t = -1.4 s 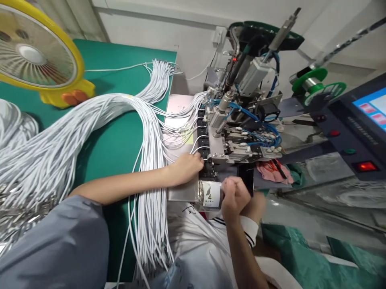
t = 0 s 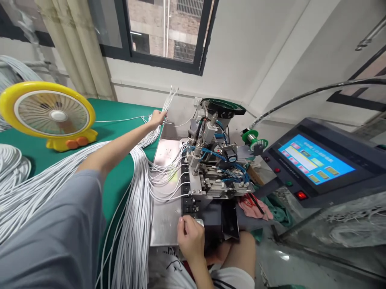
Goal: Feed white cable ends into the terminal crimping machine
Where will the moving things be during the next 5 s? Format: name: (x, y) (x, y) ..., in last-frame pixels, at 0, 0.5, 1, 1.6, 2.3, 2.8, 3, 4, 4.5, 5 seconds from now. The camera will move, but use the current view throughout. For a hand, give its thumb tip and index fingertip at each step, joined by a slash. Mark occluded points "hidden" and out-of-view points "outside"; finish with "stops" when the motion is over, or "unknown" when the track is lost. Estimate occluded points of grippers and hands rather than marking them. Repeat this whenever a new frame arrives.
small bunch of white cables: (163, 112) (171, 156) (174, 172) (180, 173) stops
left hand: (169, 110)/(168, 117) (178, 155)/(174, 162) (180, 172)/(172, 178) (182, 171)/(182, 176) (183, 170)/(176, 178) (183, 172)/(178, 181) (184, 172)/(185, 180) (184, 173)/(187, 179) (185, 172)/(187, 179) (185, 169)/(182, 176)
right hand: (183, 219)/(180, 229) (182, 221)/(179, 228) (210, 202)/(202, 202) (195, 173)/(194, 180) (196, 171)/(193, 180) (196, 171)/(193, 174) (197, 170)/(194, 172) (198, 171)/(196, 172) (198, 171)/(197, 172) (190, 172)/(191, 178)

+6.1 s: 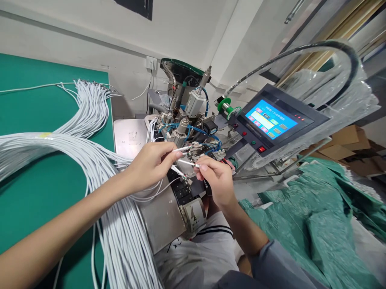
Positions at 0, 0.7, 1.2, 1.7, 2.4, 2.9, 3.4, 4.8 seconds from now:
small bunch of white cables: (176, 159) (176, 157) (174, 157) (175, 160) (174, 159) (170, 151) (96, 81) (87, 92)
left hand: (181, 152)/(166, 163) (178, 150)/(168, 161) (179, 151)/(171, 159) (182, 155)/(170, 164) (180, 153)/(170, 163) (178, 150)/(165, 162) (118, 73)/(113, 72) (102, 105)/(92, 94)
right hand: (200, 162)/(195, 173) (198, 164)/(191, 171) (194, 164)/(191, 177) (198, 158)/(195, 174) (190, 167)/(188, 180) (189, 182)/(182, 188) (187, 199)/(181, 201) (188, 200)/(184, 200)

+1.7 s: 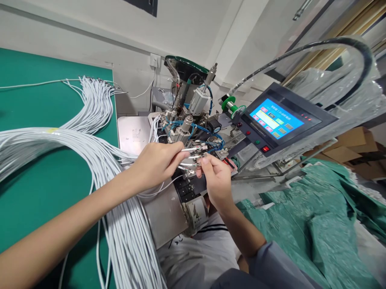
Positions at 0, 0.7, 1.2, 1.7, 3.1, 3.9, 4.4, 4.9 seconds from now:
small bunch of white cables: (180, 158) (179, 156) (174, 149) (102, 78) (92, 90) hidden hidden hidden
small bunch of white cables: hidden hidden hidden (150, 140) (150, 140) (149, 134) (149, 128) (148, 124)
left hand: (186, 153)/(174, 161) (184, 151)/(174, 160) (183, 147)/(170, 159) (124, 70)/(118, 69) (107, 103)/(97, 91) (158, 126)/(151, 128) (156, 117)/(153, 117) (157, 118)/(153, 115)
right hand: (203, 156)/(199, 172) (194, 165)/(192, 178) (192, 180)/(186, 186) (190, 197)/(184, 199) (191, 198)/(186, 198) (189, 198)/(183, 198) stops

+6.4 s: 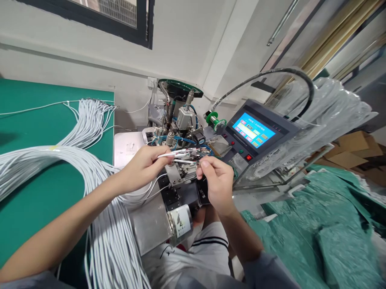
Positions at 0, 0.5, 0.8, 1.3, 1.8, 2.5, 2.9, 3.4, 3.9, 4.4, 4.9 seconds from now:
left hand: (173, 154)/(164, 167) (173, 153)/(165, 167) (174, 153)/(166, 168) (176, 155)/(166, 168) (176, 154)/(168, 166) (175, 152)/(166, 164) (175, 153)/(166, 165) (179, 159)/(175, 169) (178, 154)/(166, 167) stops
right hand: (202, 160)/(198, 168) (199, 163)/(198, 171) (201, 163)/(198, 171) (201, 158)/(193, 161) (201, 157)/(196, 166) (201, 160)/(196, 170) (201, 162)/(196, 173) (200, 155)/(195, 167) (196, 158)/(194, 167) (197, 158)/(195, 167) (193, 158)/(191, 167)

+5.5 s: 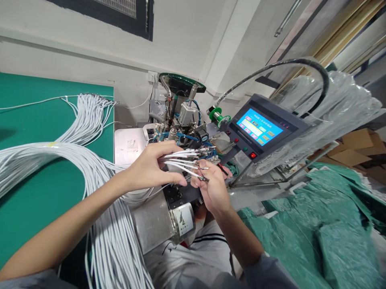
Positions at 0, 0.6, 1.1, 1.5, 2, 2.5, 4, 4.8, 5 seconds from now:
small bunch of white cables: (175, 159) (156, 135) (162, 128) (145, 126) (147, 128) (147, 123) (143, 126) (175, 152) (182, 156)
single white cable: (184, 169) (175, 181) (176, 173) (174, 160) (156, 145) (140, 144) (57, 153) (63, 223) (63, 223)
left hand: (189, 176)/(182, 162) (167, 136)/(159, 150) (165, 131)/(162, 145) (153, 128)/(150, 144) (154, 134)/(154, 146) (151, 125)/(155, 137) (148, 133)/(144, 149) (183, 153)/(172, 166) (188, 160)/(177, 171)
right hand: (197, 163)/(200, 169) (201, 189)/(202, 202) (194, 193)/(192, 200) (187, 173)/(182, 167) (177, 149)/(165, 147) (152, 144)/(148, 148) (93, 128)/(96, 147) (208, 153)/(201, 150) (201, 153)/(199, 151)

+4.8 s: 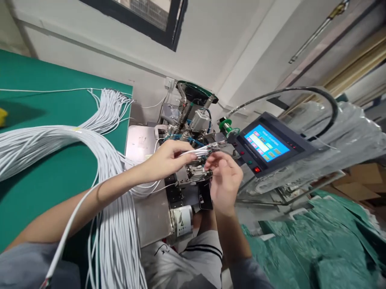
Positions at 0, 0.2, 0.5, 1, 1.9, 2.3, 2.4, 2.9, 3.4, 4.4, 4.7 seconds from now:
small bunch of white cables: (193, 153) (197, 157) (193, 153) (191, 159) (195, 160) stops
left hand: (200, 154)/(187, 165) (203, 162)/(191, 170) (202, 157)/(192, 165) (201, 162)/(188, 169) (202, 164)/(187, 172) (202, 159)/(192, 168) (201, 159)/(188, 168) (200, 159)/(189, 170) (201, 162)/(191, 174) (200, 157)/(188, 167) (200, 159)/(189, 169)
right hand: (221, 158)/(214, 155) (215, 158)/(212, 155) (213, 161)/(209, 165) (212, 165)/(208, 170) (226, 156)/(219, 155) (224, 155)/(219, 165) (223, 156)/(218, 167) (221, 158)/(219, 171) (223, 155)/(219, 151) (213, 154)/(209, 161) (211, 156)/(206, 161)

